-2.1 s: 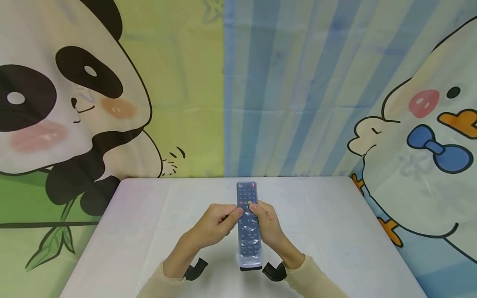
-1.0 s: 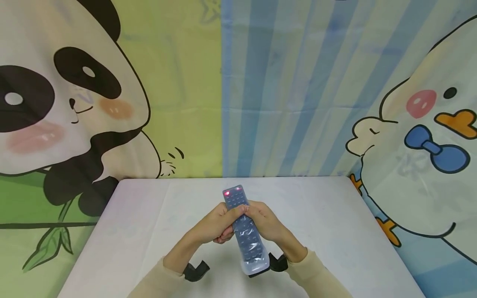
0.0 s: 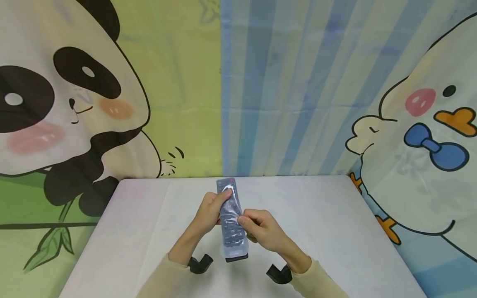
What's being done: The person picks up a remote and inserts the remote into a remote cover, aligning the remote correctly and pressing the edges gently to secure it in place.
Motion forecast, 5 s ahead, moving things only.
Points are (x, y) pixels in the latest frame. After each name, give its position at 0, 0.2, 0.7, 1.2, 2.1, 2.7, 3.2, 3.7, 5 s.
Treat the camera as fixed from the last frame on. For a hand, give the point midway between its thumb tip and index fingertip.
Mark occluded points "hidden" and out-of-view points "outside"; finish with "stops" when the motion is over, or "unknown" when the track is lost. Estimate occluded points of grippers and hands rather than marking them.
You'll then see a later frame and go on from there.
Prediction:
black remote control: (233, 220) (236, 223) (246, 229) (252, 214) (248, 207) (249, 206) (244, 216) (244, 214) (237, 226)
translucent silicone remote cover: (233, 219) (236, 221) (246, 229) (252, 213) (248, 207) (249, 206) (244, 215) (244, 212) (236, 231)
left hand: (227, 204) (232, 206) (235, 218) (241, 230) (235, 236) (236, 231) (242, 224) (240, 218) (239, 219)
right hand: (241, 227) (244, 225) (235, 218) (246, 199) (243, 193) (243, 193) (237, 200) (240, 201) (248, 220)

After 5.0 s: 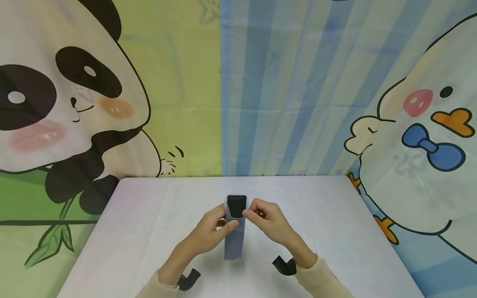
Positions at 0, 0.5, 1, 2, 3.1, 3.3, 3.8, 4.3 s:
left hand: (237, 218) (243, 227) (239, 223) (243, 232) (234, 231) (235, 230) (238, 221) (240, 217)
right hand: (246, 218) (251, 208) (247, 211) (249, 228) (250, 211) (250, 205) (242, 211) (243, 207)

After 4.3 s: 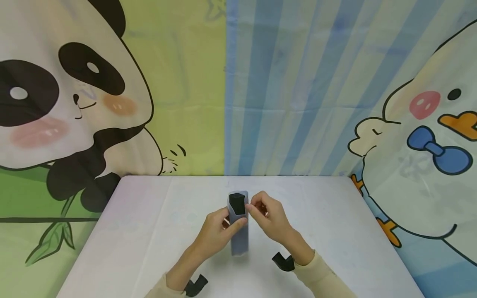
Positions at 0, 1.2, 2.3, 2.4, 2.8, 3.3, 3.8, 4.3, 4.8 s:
black remote control: (238, 222) (246, 228) (250, 237) (248, 235) (242, 234) (243, 226) (242, 233) (248, 227) (247, 224)
translucent silicone remote cover: (238, 224) (246, 229) (250, 240) (248, 237) (242, 235) (243, 227) (242, 233) (248, 228) (247, 224)
left hand: (243, 218) (240, 217) (229, 218) (227, 216) (227, 210) (233, 211) (231, 220) (233, 223) (241, 219)
right hand: (246, 208) (248, 212) (250, 218) (250, 218) (246, 214) (244, 206) (242, 205) (241, 204) (247, 200)

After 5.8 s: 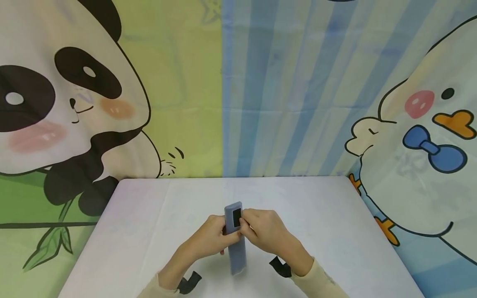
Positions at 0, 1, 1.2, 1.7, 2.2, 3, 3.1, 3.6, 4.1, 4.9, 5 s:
black remote control: (236, 238) (238, 240) (239, 243) (234, 237) (234, 215) (244, 224) (244, 224) (242, 221) (240, 219) (239, 211) (239, 211)
translucent silicone remote cover: (236, 238) (238, 241) (239, 243) (234, 238) (234, 213) (244, 224) (244, 224) (242, 221) (240, 219) (239, 211) (239, 211)
left hand: (242, 232) (241, 237) (241, 237) (229, 227) (237, 225) (241, 232) (240, 231) (235, 219) (232, 219) (233, 208) (232, 208)
right hand: (242, 226) (240, 226) (243, 225) (243, 227) (244, 226) (242, 223) (243, 222) (242, 221) (243, 220) (242, 210) (241, 209)

